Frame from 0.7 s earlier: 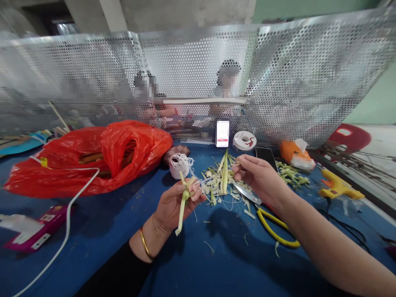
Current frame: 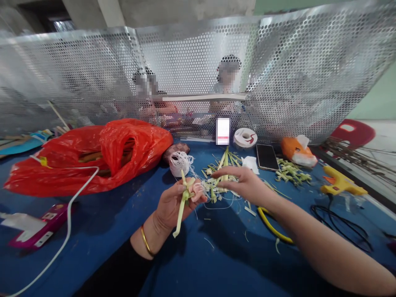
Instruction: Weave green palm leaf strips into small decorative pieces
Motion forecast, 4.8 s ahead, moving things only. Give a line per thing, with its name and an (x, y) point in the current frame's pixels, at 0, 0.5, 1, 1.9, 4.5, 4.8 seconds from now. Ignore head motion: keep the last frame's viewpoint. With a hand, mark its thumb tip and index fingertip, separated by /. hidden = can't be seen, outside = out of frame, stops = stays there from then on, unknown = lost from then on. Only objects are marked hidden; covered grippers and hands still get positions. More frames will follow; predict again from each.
woven palm leaf piece: (186, 196) (182, 187) (193, 189) (184, 176) (105, 250) (156, 226)
length of thin white thread: (220, 205) (209, 177) (230, 161) (263, 146) hidden (220, 228)
left hand: (188, 187)/(187, 193) (185, 182)/(185, 185) (194, 183)/(198, 184) (183, 174)/(185, 172) (117, 243)/(110, 242) (160, 218)/(160, 214)
right hand: (217, 183)/(213, 177) (225, 169)/(225, 174) (256, 145)/(255, 141) (309, 123)/(297, 115) unknown

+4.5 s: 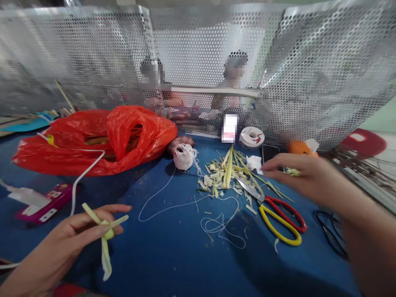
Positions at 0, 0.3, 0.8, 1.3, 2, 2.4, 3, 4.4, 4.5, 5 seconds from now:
woven palm leaf piece: (106, 231) (159, 213) (203, 189) (208, 199) (195, 183) (192, 182) (189, 181) (177, 175) stops
left hand: (118, 225)/(112, 224) (163, 205)/(163, 202) (200, 183)/(206, 182) (208, 192)/(211, 193) (191, 177)/(199, 177) (189, 176)/(195, 175) (188, 177)/(194, 177) (175, 171)/(180, 169) (175, 171)/(179, 169) (171, 170)/(175, 169)

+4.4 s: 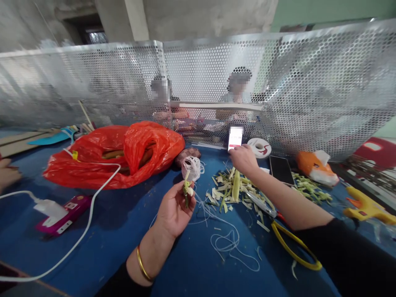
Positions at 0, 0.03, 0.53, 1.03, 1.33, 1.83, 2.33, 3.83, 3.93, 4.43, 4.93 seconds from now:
woven palm leaf piece: (187, 187) (187, 187) (184, 187) (184, 187) (183, 185) (183, 185) (184, 186) (177, 188) (179, 188) (180, 188) (171, 184)
ball of white string: (191, 167) (191, 167) (191, 167) (191, 167) (191, 167) (191, 167) (191, 167) (195, 169) (197, 170) stops
left hand: (185, 183)/(190, 182) (185, 183)/(189, 182) (182, 183)/(185, 182) (182, 182)/(186, 181) (181, 182)/(185, 180) (182, 182)/(185, 181) (182, 182)/(186, 180) (175, 184)/(176, 184) (177, 185)/(177, 184) (177, 185)/(177, 184) (169, 182)/(169, 180)
right hand: (224, 156)/(225, 153) (222, 157)/(223, 153) (200, 159)/(201, 157) (221, 139)/(221, 137) (221, 139)/(220, 140) (224, 142)/(222, 143) (227, 157)/(226, 159) (196, 142)/(197, 142) (197, 141)/(197, 142) (203, 139)/(203, 140) (205, 170)/(202, 170)

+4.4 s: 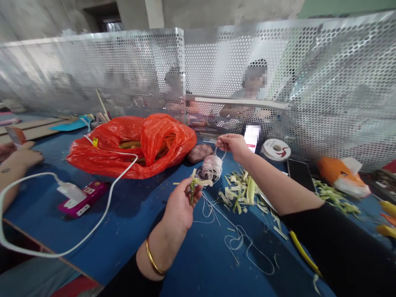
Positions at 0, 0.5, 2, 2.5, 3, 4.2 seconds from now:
woven palm leaf piece: (194, 183) (186, 179) (187, 189) (190, 190) (202, 198) (195, 191)
left hand: (191, 180)/(191, 179) (184, 176)/(184, 174) (186, 184)/(188, 184) (189, 185)/(189, 186) (201, 192)/(203, 192) (194, 187)/(197, 186)
right hand: (218, 135)/(218, 137) (221, 167)/(217, 167) (270, 187)/(264, 183) (217, 200)/(214, 200) (232, 197)/(235, 203) (261, 191)/(264, 204)

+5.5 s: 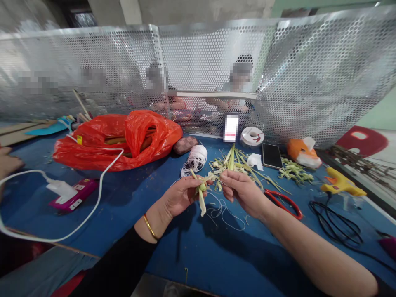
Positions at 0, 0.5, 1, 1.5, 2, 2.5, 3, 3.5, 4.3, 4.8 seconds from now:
woven palm leaf piece: (202, 187) (206, 190) (192, 180) (190, 177) (195, 178) (201, 183) (197, 184) (199, 186) (196, 184) (193, 184)
left hand: (204, 183)/(204, 184) (206, 185)/(207, 185) (195, 175)/(195, 180) (191, 172)/(191, 173) (197, 173)/(199, 172) (203, 177)/(202, 179) (203, 177)/(204, 178) (214, 186)/(212, 190) (208, 187)/(209, 190) (209, 185)/(209, 188)
right hand: (220, 176)/(226, 186) (216, 176)/(222, 188) (224, 172)/(221, 179) (222, 177)/(223, 180) (222, 178)/(222, 181) (219, 179)/(219, 182) (220, 179)/(221, 183) (217, 182)/(218, 187) (221, 176)/(223, 186) (226, 173)/(224, 175)

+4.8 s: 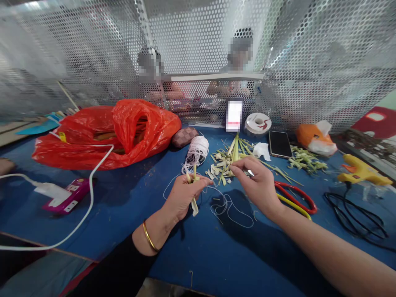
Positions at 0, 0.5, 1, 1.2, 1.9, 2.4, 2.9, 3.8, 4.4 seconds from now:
scissors with red and yellow handles: (282, 192) (282, 192) (282, 192) (282, 192) (282, 192) (282, 192) (282, 192) (275, 187) (284, 186)
right hand: (231, 168)/(228, 170) (214, 183)/(214, 182) (216, 182)/(215, 184) (215, 183)/(214, 184) (215, 184)/(215, 185) (217, 182)/(216, 184) (217, 181)/(216, 188) (271, 188)/(270, 185) (277, 195)/(268, 178)

